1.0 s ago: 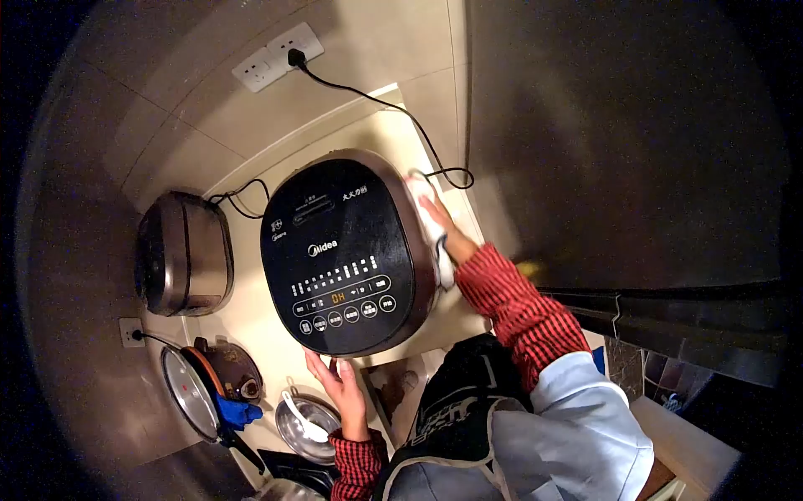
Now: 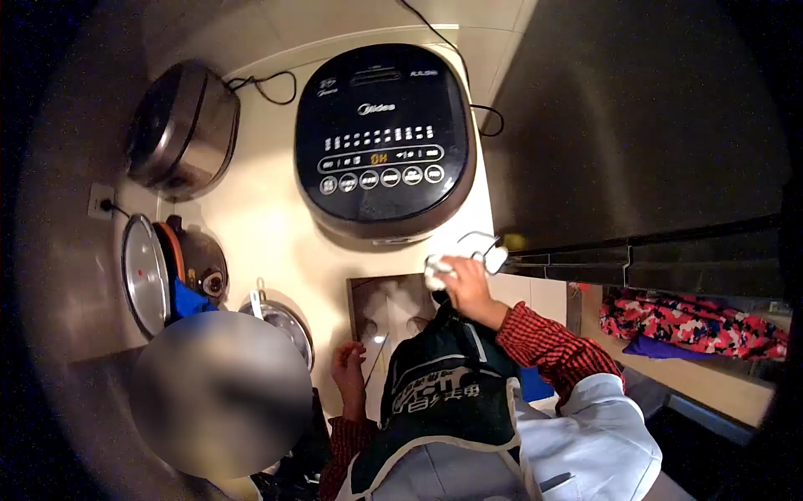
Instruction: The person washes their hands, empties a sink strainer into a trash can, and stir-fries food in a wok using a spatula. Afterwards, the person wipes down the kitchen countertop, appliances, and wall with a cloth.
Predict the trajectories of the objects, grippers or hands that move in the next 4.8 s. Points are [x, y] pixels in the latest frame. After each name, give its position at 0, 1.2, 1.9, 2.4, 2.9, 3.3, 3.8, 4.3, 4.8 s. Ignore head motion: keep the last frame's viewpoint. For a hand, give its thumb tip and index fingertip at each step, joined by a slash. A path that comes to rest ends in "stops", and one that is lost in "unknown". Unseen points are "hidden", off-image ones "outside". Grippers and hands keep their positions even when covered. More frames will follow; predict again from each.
white cloth with dark trim: [462, 256] [497, 73] [368, 56] [372, 60] outside outside outside outside outside
left hand: [355, 350]/[358, 347] [345, 310]/[346, 308] [255, 160]/[255, 155] [385, 67]/[385, 57] outside outside outside outside outside
right hand: [446, 281]/[436, 269] [493, 91]/[497, 79] [371, 62]/[360, 58] [490, 104]/[487, 106] [497, 156]/[492, 159] [508, 139]/[505, 141] [502, 132]/[498, 133] [520, 172]/[518, 172] [511, 165]/[507, 165]

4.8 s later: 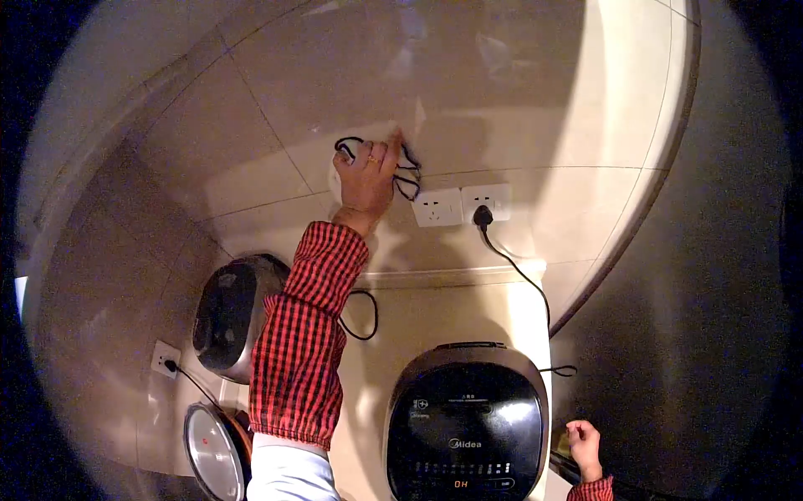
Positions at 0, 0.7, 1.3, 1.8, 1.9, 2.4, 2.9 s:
white cloth with dark trim: [383, 164] [382, 165] [387, 94] [484, 99] [480, 96] [467, 309] [372, 395]
left hand: [382, 167]/[397, 129] [383, 171]/[392, 132] [388, 116]/[390, 88] [458, 112]/[483, 86] [467, 104]/[489, 80] [460, 315]/[473, 310] [379, 412]/[380, 396]
right hand: [573, 427]/[570, 427] [567, 429]/[565, 429] [566, 434]/[565, 433] [571, 427]/[569, 426] [576, 422]/[573, 421] [583, 446]/[581, 445] [617, 406]/[612, 402]

